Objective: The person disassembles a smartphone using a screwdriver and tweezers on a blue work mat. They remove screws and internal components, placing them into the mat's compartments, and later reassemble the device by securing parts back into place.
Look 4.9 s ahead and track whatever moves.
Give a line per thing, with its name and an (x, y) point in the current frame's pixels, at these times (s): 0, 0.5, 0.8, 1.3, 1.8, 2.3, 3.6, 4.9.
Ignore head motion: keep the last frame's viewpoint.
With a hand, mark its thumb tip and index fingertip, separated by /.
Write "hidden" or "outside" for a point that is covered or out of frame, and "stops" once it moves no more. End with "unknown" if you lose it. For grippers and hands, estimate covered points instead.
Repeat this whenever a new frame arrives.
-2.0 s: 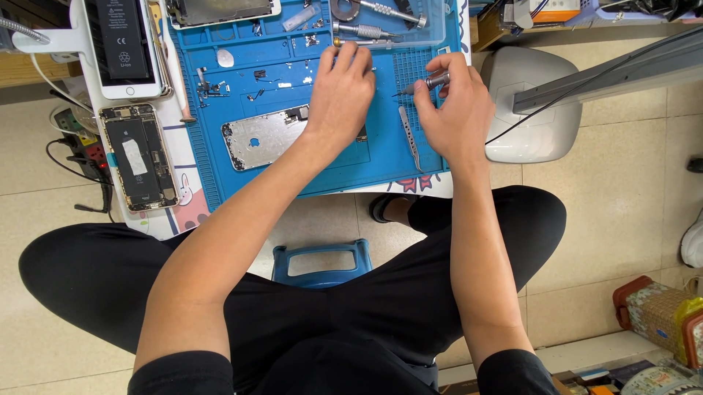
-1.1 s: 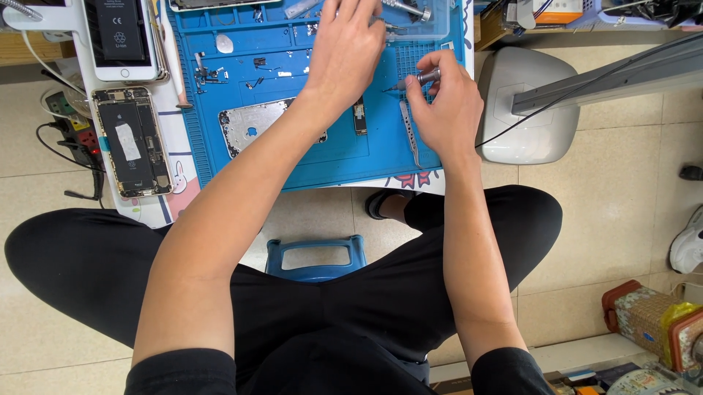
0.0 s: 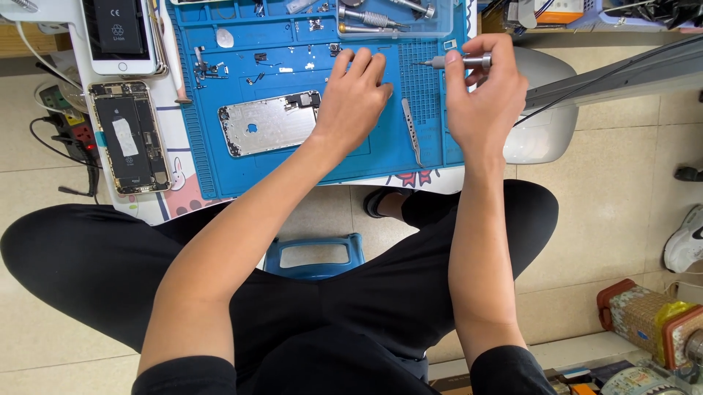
silver precision screwdriver: (458, 61) (454, 58) (452, 54) (450, 52) (413, 57) (398, 66) (340, 89) (338, 90)
left hand: (377, 81)/(374, 94) (375, 76)/(376, 85) (364, 71)/(365, 82) (352, 38)/(347, 48) (282, 106)/(280, 102) (284, 98)/(286, 101) (281, 110)/(283, 105) (297, 100)/(289, 93)
right hand: (455, 50)/(467, 54) (452, 47)/(464, 50) (451, 42)/(462, 46) (445, 40)/(456, 48) (413, 51)/(423, 51) (396, 58)/(406, 55) (338, 83)/(341, 85) (337, 87)/(340, 88)

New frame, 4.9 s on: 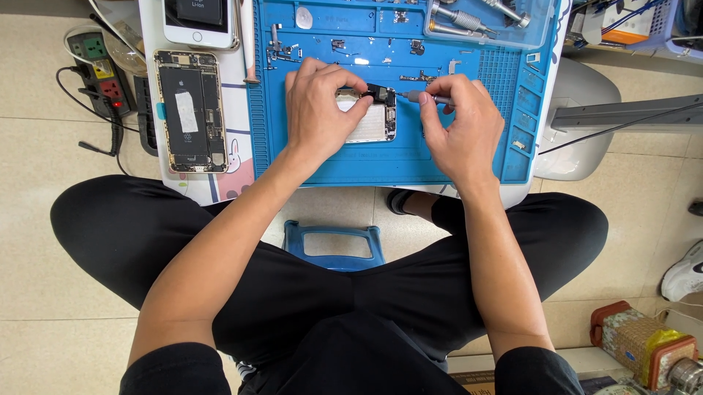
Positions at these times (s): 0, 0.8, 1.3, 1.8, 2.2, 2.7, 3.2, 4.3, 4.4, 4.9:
silver precision screwdriver: (426, 98) (507, 94) (453, 132) (490, 129) (482, 120) (483, 118) (563, 29) (490, 12) stops
small black phone speaker module: (378, 93) (387, 93) (414, 116) (469, 111) (462, 104) stops
left hand: (370, 98)/(365, 89) (380, 83)/(372, 84) (398, 113)/(393, 107) (391, 138)/(385, 102) (398, 147)/(387, 101) (404, 151)/(385, 101) (401, 148)/(378, 103) (351, 113)/(353, 115) (334, 105)/(337, 110) (376, 189)/(377, 190)
right hand: (426, 94)/(428, 96) (538, 73)/(514, 87) (422, 126)/(423, 131) (475, 121)/(475, 130) (469, 114)/(473, 125) (465, 115)/(472, 127) (575, 11)/(552, 20) (543, 259)/(605, 238) (544, 258)/(604, 238) (582, 259)/(571, 235)

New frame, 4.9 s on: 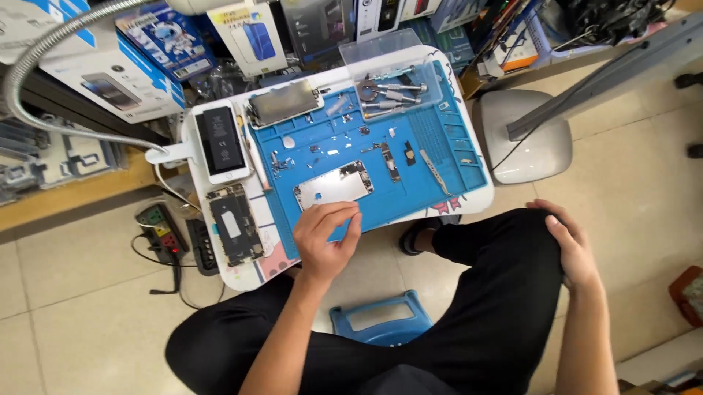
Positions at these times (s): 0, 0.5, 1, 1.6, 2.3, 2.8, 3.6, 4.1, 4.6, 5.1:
left hand: (357, 211)/(359, 213) (336, 206)/(336, 208) (217, 306)/(194, 302) (262, 326)/(223, 326) (221, 260)/(208, 261) (213, 249)/(202, 244) (217, 252)/(206, 245) (219, 250)/(207, 243) stops
right hand: (548, 218)/(534, 205) (562, 256)/(557, 259) (428, 253)/(424, 250) (360, 227)/(362, 218) (372, 253)/(366, 251) outside outside outside outside (373, 276)/(375, 273)

